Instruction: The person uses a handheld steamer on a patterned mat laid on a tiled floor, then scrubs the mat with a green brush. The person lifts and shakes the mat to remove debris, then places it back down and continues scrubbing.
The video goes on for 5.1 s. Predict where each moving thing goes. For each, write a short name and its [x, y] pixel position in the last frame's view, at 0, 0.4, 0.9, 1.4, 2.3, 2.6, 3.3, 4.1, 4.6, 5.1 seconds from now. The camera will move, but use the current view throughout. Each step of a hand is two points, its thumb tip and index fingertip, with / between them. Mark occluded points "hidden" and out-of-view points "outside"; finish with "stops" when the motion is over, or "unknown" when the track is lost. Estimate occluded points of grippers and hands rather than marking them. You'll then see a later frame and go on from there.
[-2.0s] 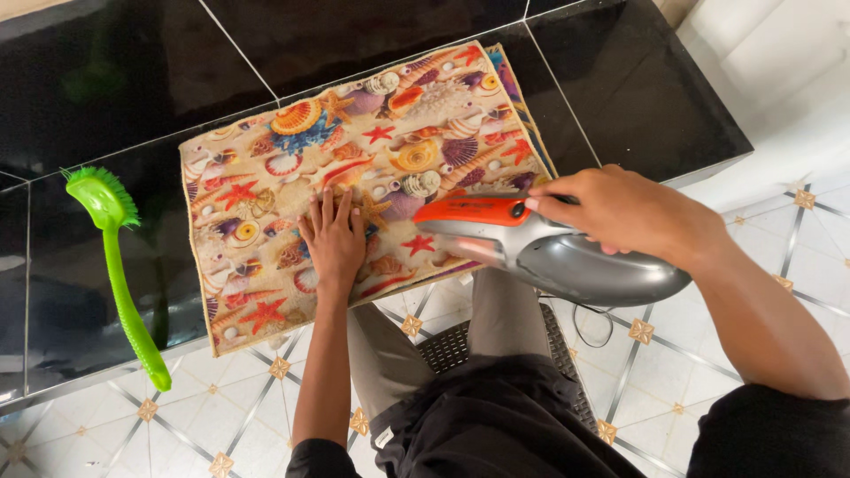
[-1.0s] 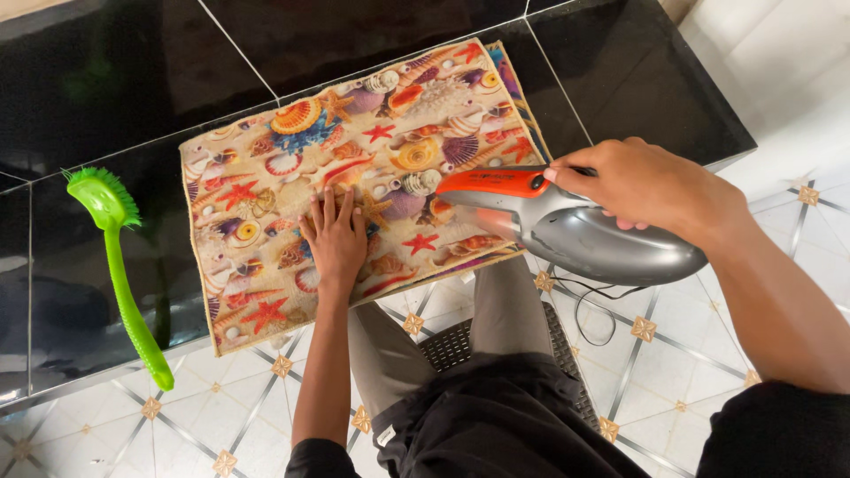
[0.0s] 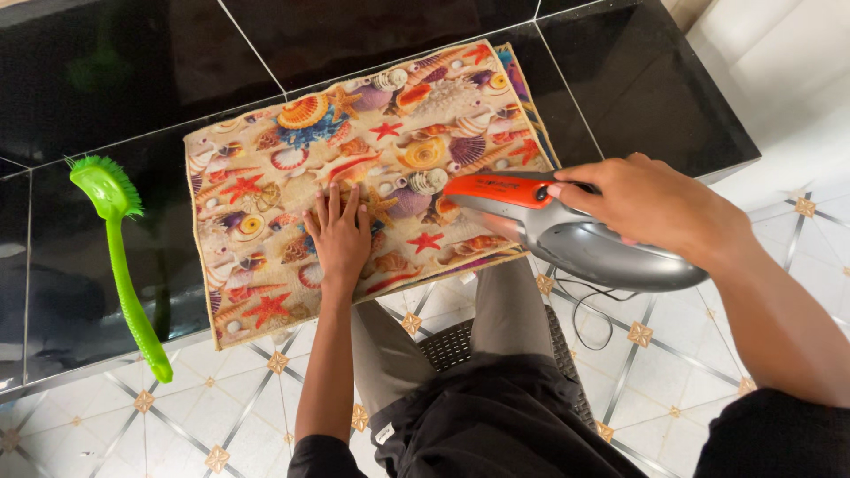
silver and orange handheld steamer: [575, 231] [540, 220] [565, 218] [555, 217] [572, 204] [609, 218] [619, 220] [603, 187] [616, 164] [637, 192]
left hand: [362, 209]/[353, 186] [363, 210]/[353, 186] [365, 210]/[354, 185] [370, 212]/[353, 187] [383, 217]/[355, 185] [380, 217]/[354, 188] [414, 209]/[398, 182] stops
right hand: [555, 194]/[560, 186] [519, 185]/[524, 176] [545, 176]/[549, 174] [539, 178]/[548, 174] [564, 155]/[564, 164] [603, 170]/[606, 175] [618, 175]/[617, 179] [589, 134]/[591, 145] [601, 104]/[616, 121] [610, 142]/[614, 144]

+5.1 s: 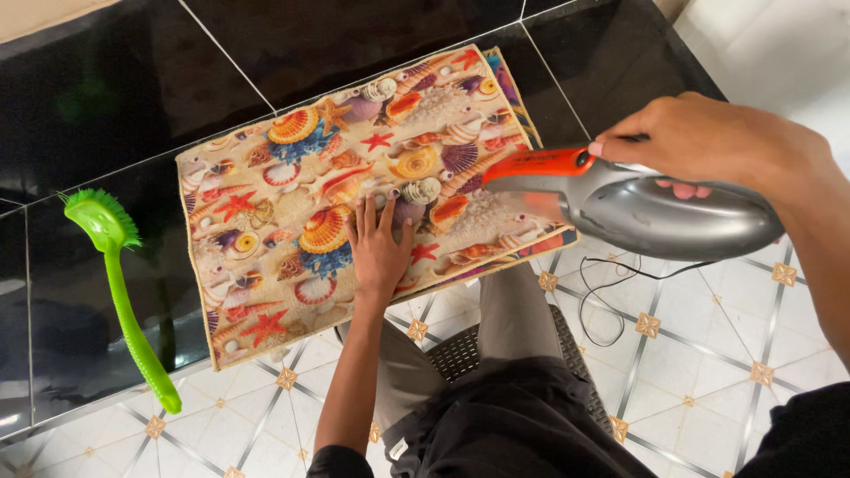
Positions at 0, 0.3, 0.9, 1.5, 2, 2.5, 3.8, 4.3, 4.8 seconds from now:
silver and orange handheld steamer: [631, 199] [634, 249] [654, 232] [677, 216] [608, 188] [535, 170] [468, 154] [607, 106] [653, 82]
right hand: [600, 150]/[605, 151] [593, 222]/[592, 209] [620, 187]/[623, 180] [648, 161]/[658, 163] [581, 135]/[585, 145] [509, 124]/[517, 133] [475, 127]/[477, 113] [638, 64]/[636, 67] [685, 52]/[697, 55]

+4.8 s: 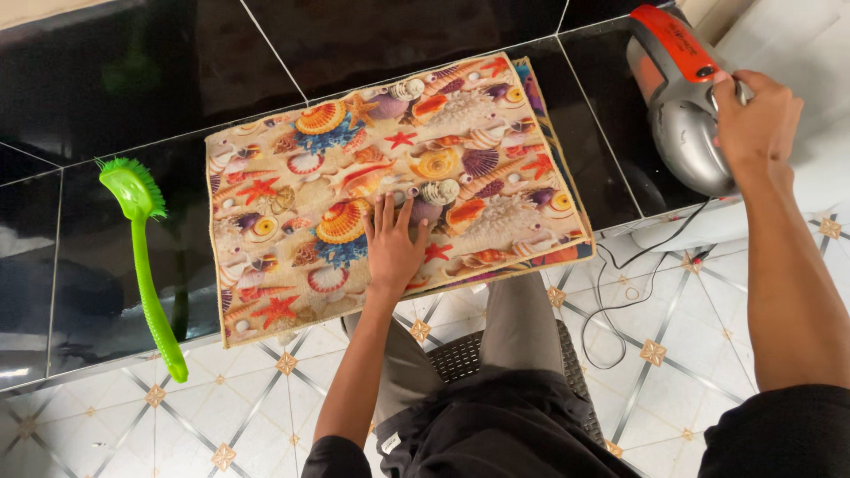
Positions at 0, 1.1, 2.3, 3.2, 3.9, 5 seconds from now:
silver and orange handheld steamer: [684, 104] [684, 84] [724, 103] [546, 141] stops
green long-handled brush: [141, 260] [141, 260] [141, 260] [141, 260] [144, 258] [247, 210]
left hand: [424, 223]/[408, 195] [423, 221]/[407, 194] [424, 223]/[408, 196] [370, 225]/[359, 206] [173, 299]/[141, 293] [308, 289]/[277, 266]
right hand: [719, 77]/[731, 81] [644, 105]/[676, 79] [780, 58]/[771, 73] [413, 236]/[417, 200] [386, 253]/[388, 222] [286, 258]/[287, 247]

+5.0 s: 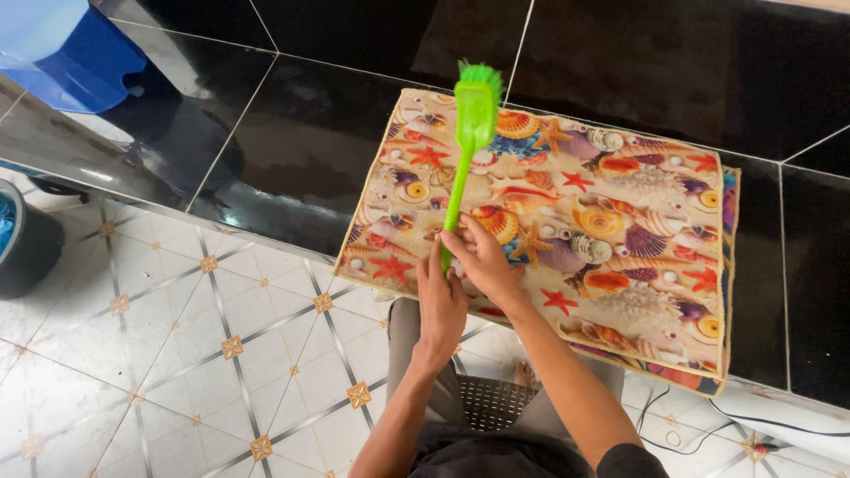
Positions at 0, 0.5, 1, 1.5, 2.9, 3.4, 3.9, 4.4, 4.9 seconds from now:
green long-handled brush: [460, 182] [494, 188] [549, 205] [604, 226] [622, 233] [482, 179] [614, 206] [707, 244] [587, 255]
left hand: [453, 274]/[439, 239] [440, 202]/[433, 178] [442, 207]/[433, 182] [442, 207]/[432, 184] [400, 187]/[381, 162] [390, 185]/[385, 172] [404, 191]/[389, 163] [407, 193]/[402, 174] [516, 250]/[505, 214]
right hand: [447, 236]/[447, 225] [499, 202]/[493, 183] [554, 218]/[552, 194] [601, 233]/[604, 210] [609, 246]/[619, 221] [482, 184]/[480, 162] [603, 213]/[605, 190] [694, 246]/[692, 227] [582, 265]/[578, 242]

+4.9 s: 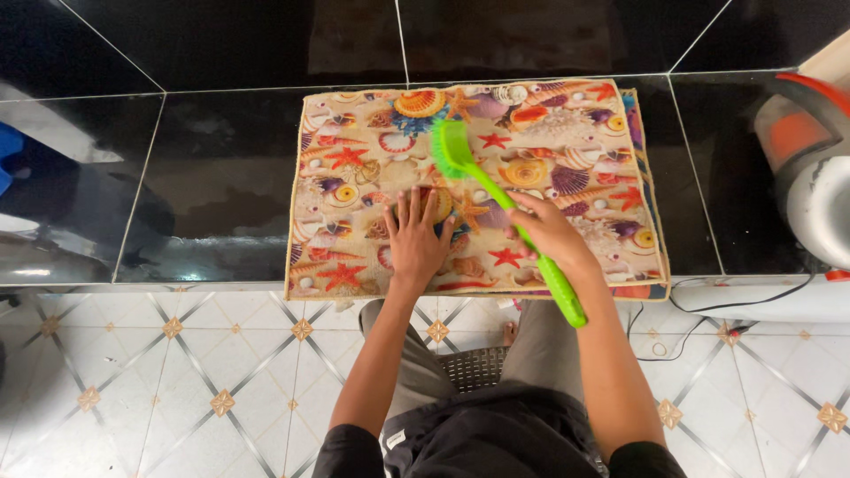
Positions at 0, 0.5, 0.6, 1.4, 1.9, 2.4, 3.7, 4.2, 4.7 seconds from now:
green long-handled brush: [506, 204] [553, 201] [517, 213] [484, 229] [578, 215] [529, 232] [431, 170] [386, 230] [511, 185]
left hand: [450, 219]/[431, 188] [456, 228]/[435, 199] [456, 228]/[437, 198] [418, 221]/[418, 204] [462, 248]/[456, 229] [407, 230]/[403, 217] [332, 238]/[325, 226] [330, 240]/[333, 236] [331, 238]/[334, 234]
right hand: [510, 215]/[502, 194] [550, 219]/[554, 189] [521, 226]/[520, 199] [485, 242]/[479, 215] [569, 231]/[579, 197] [530, 245]/[528, 214] [429, 186]/[432, 154] [384, 237]/[375, 217] [504, 196]/[509, 166]

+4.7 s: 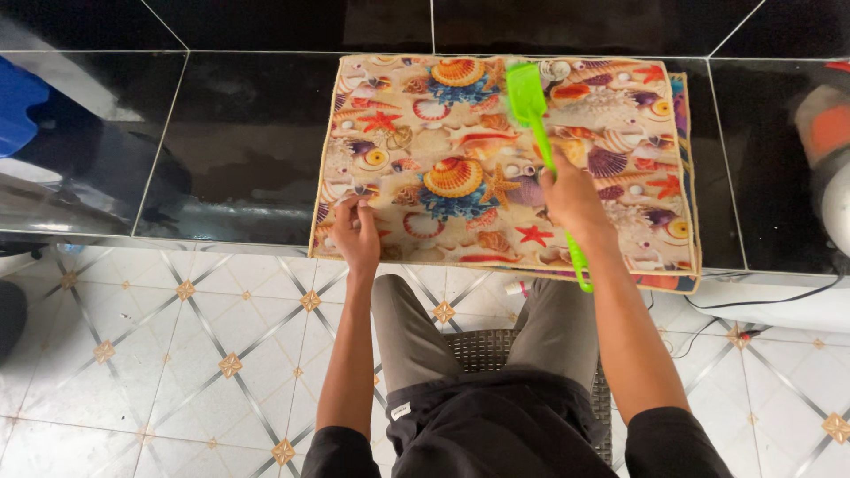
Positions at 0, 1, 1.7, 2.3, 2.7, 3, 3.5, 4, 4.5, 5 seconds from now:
green long-handled brush: [550, 161] [552, 204] [451, 266] [500, 267] [501, 287] [628, 251] [493, 280] [599, 272] [526, 288] [661, 269]
left hand: [362, 202]/[364, 198] [336, 222]/[338, 213] [312, 231]/[297, 210] [369, 219]/[368, 194] [364, 219]/[356, 193] [393, 216]/[382, 196] [409, 219]/[402, 200] [413, 217]/[408, 196] [413, 217]/[406, 195] [423, 213]/[416, 194]
right hand: [542, 171]/[550, 141] [542, 218]/[550, 187] [456, 278]/[445, 250] [500, 285]/[506, 242] [504, 304]/[496, 271] [620, 263]/[627, 231] [493, 298]/[486, 261] [598, 283]/[592, 254] [530, 298]/[527, 258] [656, 280]/[659, 250]

